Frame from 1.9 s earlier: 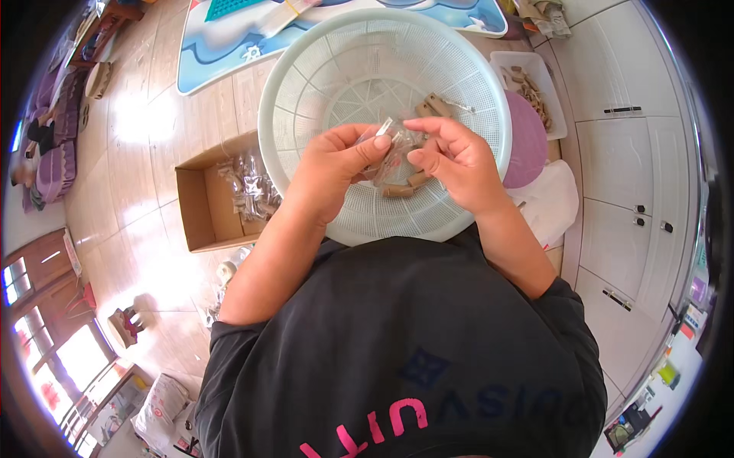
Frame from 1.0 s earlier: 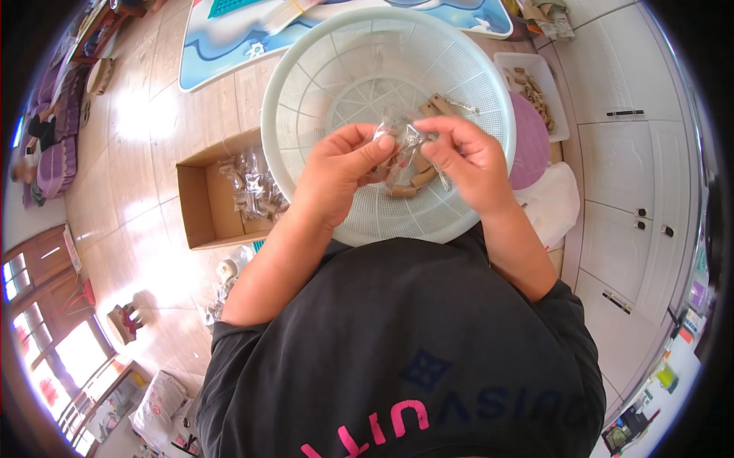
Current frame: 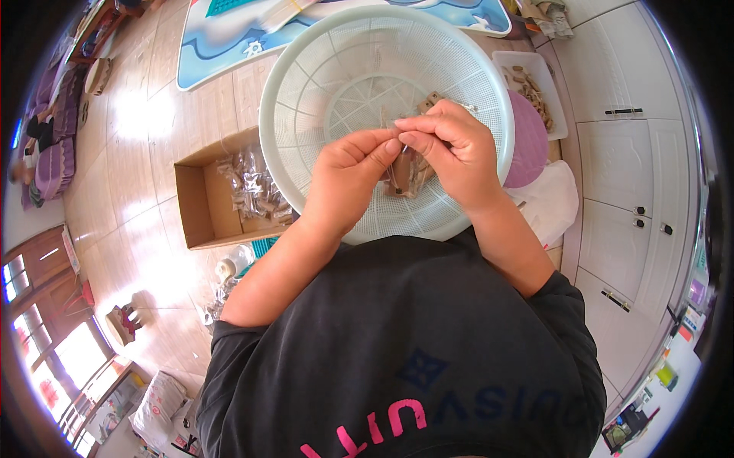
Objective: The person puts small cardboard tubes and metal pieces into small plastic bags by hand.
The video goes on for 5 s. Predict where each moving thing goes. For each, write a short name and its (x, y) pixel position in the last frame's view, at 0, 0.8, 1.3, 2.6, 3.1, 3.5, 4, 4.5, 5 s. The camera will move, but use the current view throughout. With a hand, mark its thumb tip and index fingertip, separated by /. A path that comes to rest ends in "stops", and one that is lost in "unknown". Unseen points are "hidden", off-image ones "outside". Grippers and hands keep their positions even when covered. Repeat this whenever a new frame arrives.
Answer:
small clear plastic bag with tube and metal piece: (401, 166) (398, 151) (398, 163) hidden hidden hidden hidden hidden hidden
left hand: (396, 140)/(406, 136) (373, 127)/(385, 122) (368, 129)/(382, 122) (200, 149)/(198, 144) (405, 173)/(412, 160) (422, 160)/(424, 153) (455, 144)/(453, 144) (558, 72)/(543, 67) (383, 132)/(366, 126)
right hand: (405, 139)/(405, 126) (432, 122)/(422, 127) (423, 130)/(420, 129) (410, 190)/(419, 184) (533, 157)/(530, 164) (496, 225)/(504, 212) (517, 193)/(519, 191) (538, 178)/(536, 171) (550, 139)/(560, 125)

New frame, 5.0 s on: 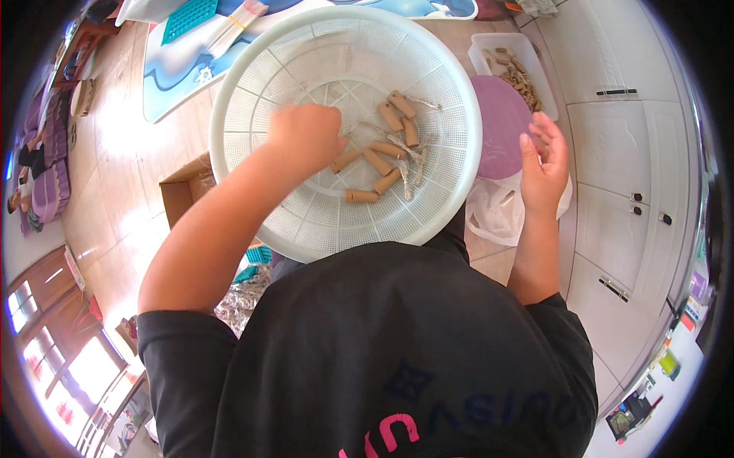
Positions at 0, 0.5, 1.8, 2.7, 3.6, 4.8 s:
small brown cardboard tube: (377, 161) (377, 161) (362, 142) (371, 128) (373, 131) (448, 422)
shiny metal piece: hidden hidden hidden (365, 142) (363, 153) (348, 429)
left hand: (341, 143)/(324, 138) (357, 124)/(350, 120) (360, 150)/(358, 131) (314, 109)/(317, 99) (190, 60)/(176, 30) (286, 110)/(296, 117)
right hand: (527, 133)/(539, 117) (410, 109)/(404, 86) (379, 146)/(366, 120) (377, 122)/(367, 115) (382, 130)/(366, 114) (417, 429)/(388, 428)

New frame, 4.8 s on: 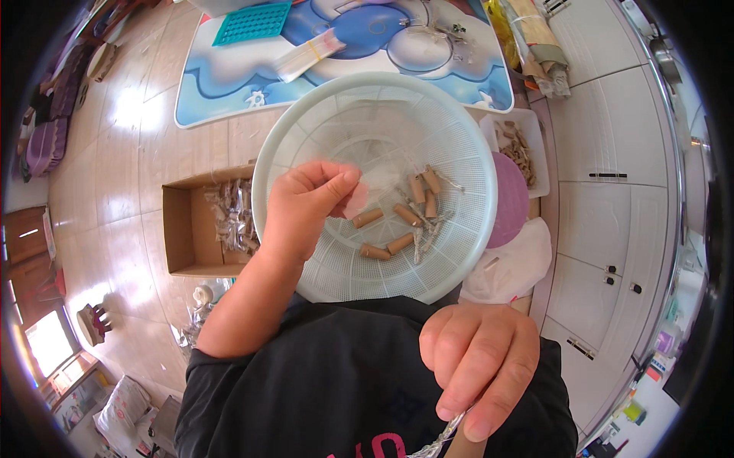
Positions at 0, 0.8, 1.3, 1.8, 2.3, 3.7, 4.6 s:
small brown cardboard tube: (467, 442) (422, 186) (402, 217) (399, 205) (399, 205) (382, 221) (376, 217)
shiny metal piece: (436, 441) (413, 199) (420, 239) (421, 207) (405, 221) (395, 225) (390, 221)
small clear plastic bag: (365, 192) (374, 199) (371, 217) (392, 219) (392, 221) (386, 216) (383, 215)
left hand: (350, 170)/(354, 178) (363, 211)/(361, 207) (382, 225)/(379, 207) (388, 214)/(390, 202) (390, 216)/(391, 202) (383, 194)/(387, 187) (368, 192)/(370, 187)
right hand: (483, 431)/(471, 431) (433, 207)/(443, 184) (422, 220)/(417, 205) (428, 202)/(432, 182) (418, 211)/(425, 185) (410, 198)/(411, 187) (409, 194)/(400, 190)

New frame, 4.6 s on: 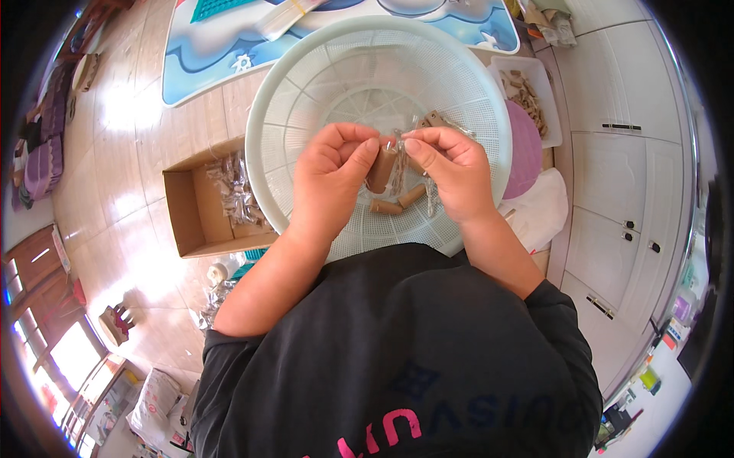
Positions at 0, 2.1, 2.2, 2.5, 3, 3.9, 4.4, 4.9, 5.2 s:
small brown cardboard tube: hidden hidden hidden hidden (370, 155) (401, 151) (399, 141) (417, 131) (419, 136)
shiny metal piece: hidden (369, 138) (370, 138) (366, 128) (416, 113) (403, 168) (396, 159) (412, 150) (411, 155)
left hand: (371, 140)/(373, 135) (205, 141)/(204, 131) (219, 135)/(217, 122) (371, 139)/(355, 103) (386, 165)/(386, 142) (394, 154)/(400, 141) (405, 161)/(391, 123) (271, 16)/(242, 17) (252, 28)/(246, 26)
right hand: (416, 139)/(406, 137) (388, 145)/(388, 139) (388, 146)/(387, 139) (399, 134)/(390, 131) (444, 123)/(440, 118) (418, 154)/(410, 139) (417, 148)/(416, 131) (436, 138)/(431, 126) (435, 145)/(431, 131)

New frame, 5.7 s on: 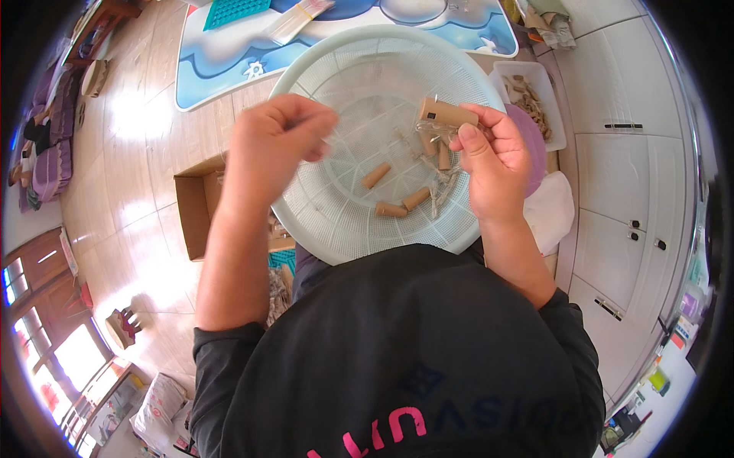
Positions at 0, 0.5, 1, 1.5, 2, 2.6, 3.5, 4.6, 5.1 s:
small brown cardboard tube: (448, 114) (434, 122) (412, 145) (400, 166) (392, 176) (386, 173) (399, 186) (391, 178) (376, 168)
shiny metal piece: (436, 133) (420, 139) (407, 161) (404, 181) (403, 170) (394, 175) hidden (408, 179) (393, 165)
small clear plastic bag: (350, 128) (379, 162) (371, 175) (392, 183) (396, 181) (390, 170) (402, 182) (399, 175) (383, 164)
left hand: (327, 115)/(325, 117) (364, 155)/(358, 153) (374, 164)/(368, 155) (398, 174)/(396, 163) (396, 169)/(398, 161) (388, 147)/(394, 142) (400, 160)/(407, 155) (366, 151)/(380, 149) (340, 143)/(346, 137)
right hand: (465, 126)/(463, 105) (447, 139)/(451, 116) (431, 150)/(425, 135) (416, 166)/(409, 155) (415, 165)/(416, 162) (414, 164)/(407, 154) (401, 139)/(406, 138) (425, 142)/(420, 149) (411, 143)/(407, 150)

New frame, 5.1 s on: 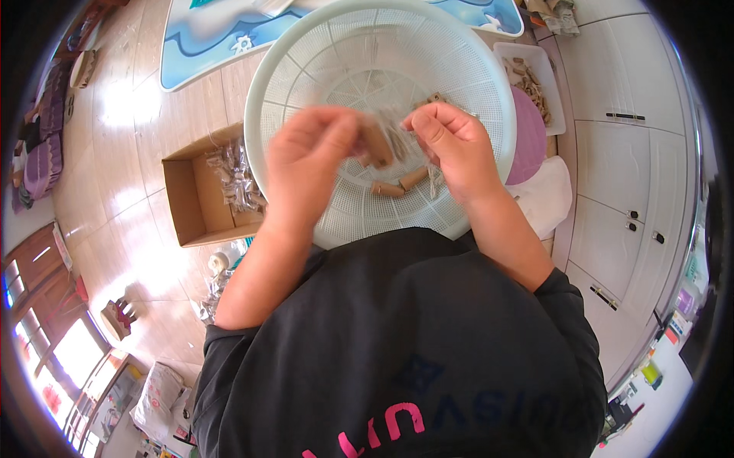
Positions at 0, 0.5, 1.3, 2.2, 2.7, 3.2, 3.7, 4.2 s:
small brown cardboard tube: hidden (368, 154) (370, 126) (382, 120) (371, 119) (393, 130) (405, 135) (416, 136)
shiny metal piece: hidden hidden (426, 137) (407, 144) (400, 143) (412, 150) (410, 156) (404, 151)
left hand: (337, 116)/(344, 110) (195, 157)/(192, 154) (359, 130)/(351, 111) (376, 129)/(365, 119) (356, 121)/(352, 113) (383, 142)/(373, 125) (386, 146)/(379, 131) (362, 111)/(355, 96)
right hand: (414, 118)/(408, 126) (381, 161)/(382, 147) (414, 147)/(420, 128) (423, 147)/(425, 124) (427, 144)/(428, 152) (433, 133)/(420, 138) (421, 149)/(415, 120) (425, 140)/(418, 120)

